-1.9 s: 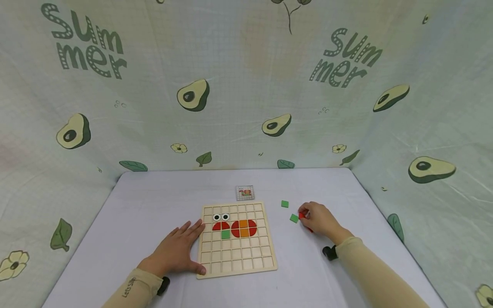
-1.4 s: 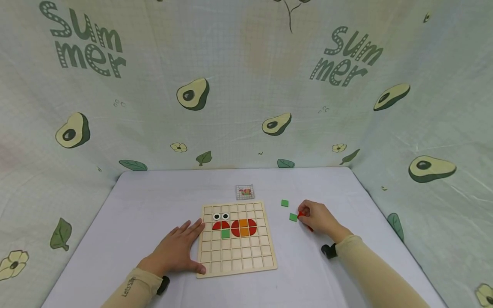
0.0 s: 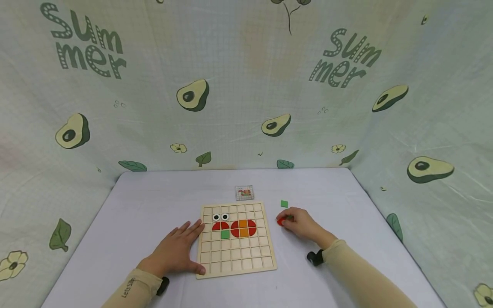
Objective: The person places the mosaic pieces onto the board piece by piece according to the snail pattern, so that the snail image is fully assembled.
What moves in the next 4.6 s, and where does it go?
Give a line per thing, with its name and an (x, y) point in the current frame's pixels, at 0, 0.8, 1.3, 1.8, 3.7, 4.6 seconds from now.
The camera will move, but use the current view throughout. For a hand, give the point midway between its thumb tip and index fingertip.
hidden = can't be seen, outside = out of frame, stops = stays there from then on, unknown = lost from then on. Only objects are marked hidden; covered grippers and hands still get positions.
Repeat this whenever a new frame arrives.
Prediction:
red quarter-circle mosaic piece: (281, 221) (275, 219) (261, 220) (240, 230) (226, 243) (226, 243)
right hand: (283, 224) (276, 224) (262, 225) (239, 235) (227, 249) (245, 231)

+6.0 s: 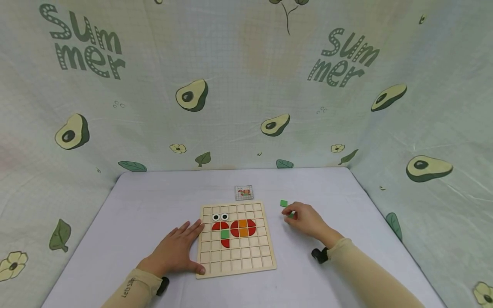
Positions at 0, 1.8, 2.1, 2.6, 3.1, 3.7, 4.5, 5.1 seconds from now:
green square mosaic piece: (290, 216) (291, 215) (283, 216) (255, 228) (238, 243) stops
right hand: (286, 220) (292, 220) (285, 220) (256, 233) (238, 246) (236, 248) (238, 245) (275, 213)

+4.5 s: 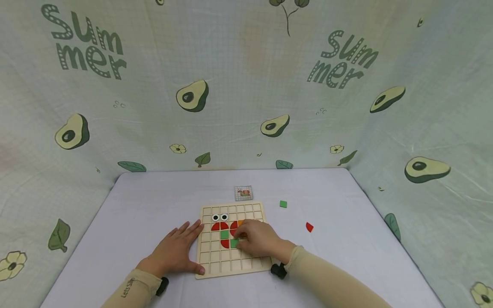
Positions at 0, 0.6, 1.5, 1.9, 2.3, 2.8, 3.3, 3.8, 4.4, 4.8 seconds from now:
green square mosaic piece: (283, 204) (283, 204) (283, 204) (284, 204) (284, 203) (281, 205) (272, 210) (254, 231) (247, 242) (245, 242)
right hand: (237, 245) (275, 213) (288, 207) (287, 207) (288, 207) (285, 209) (275, 214) (258, 235) (249, 247) (248, 247)

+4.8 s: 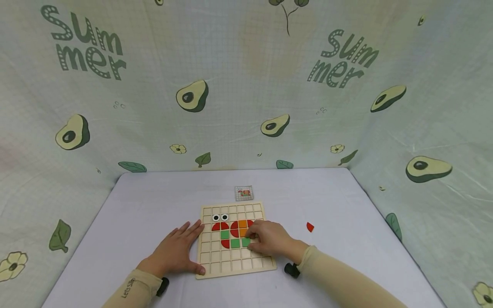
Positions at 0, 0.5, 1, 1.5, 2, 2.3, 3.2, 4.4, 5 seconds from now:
red quarter-circle mosaic piece: (310, 227) (310, 227) (310, 227) (310, 227) (310, 227) (310, 227) (310, 225) (280, 225) (275, 229)
right hand: (248, 247) (248, 247) (249, 245) (273, 234) (304, 227) (315, 229) (311, 229) (282, 231) (275, 235)

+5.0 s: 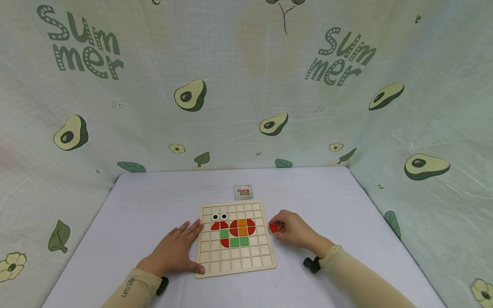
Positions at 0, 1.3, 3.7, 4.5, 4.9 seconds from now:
red quarter-circle mosaic piece: (273, 228) (265, 230) (263, 230) stops
right hand: (274, 233) (267, 234) (264, 233) (264, 231) (263, 237)

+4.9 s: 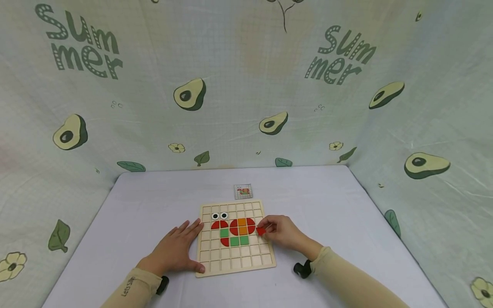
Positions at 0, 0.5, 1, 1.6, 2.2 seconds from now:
red quarter-circle mosaic piece: (260, 231) (256, 236) (254, 238) stops
right hand: (263, 236) (258, 241) (255, 242) stops

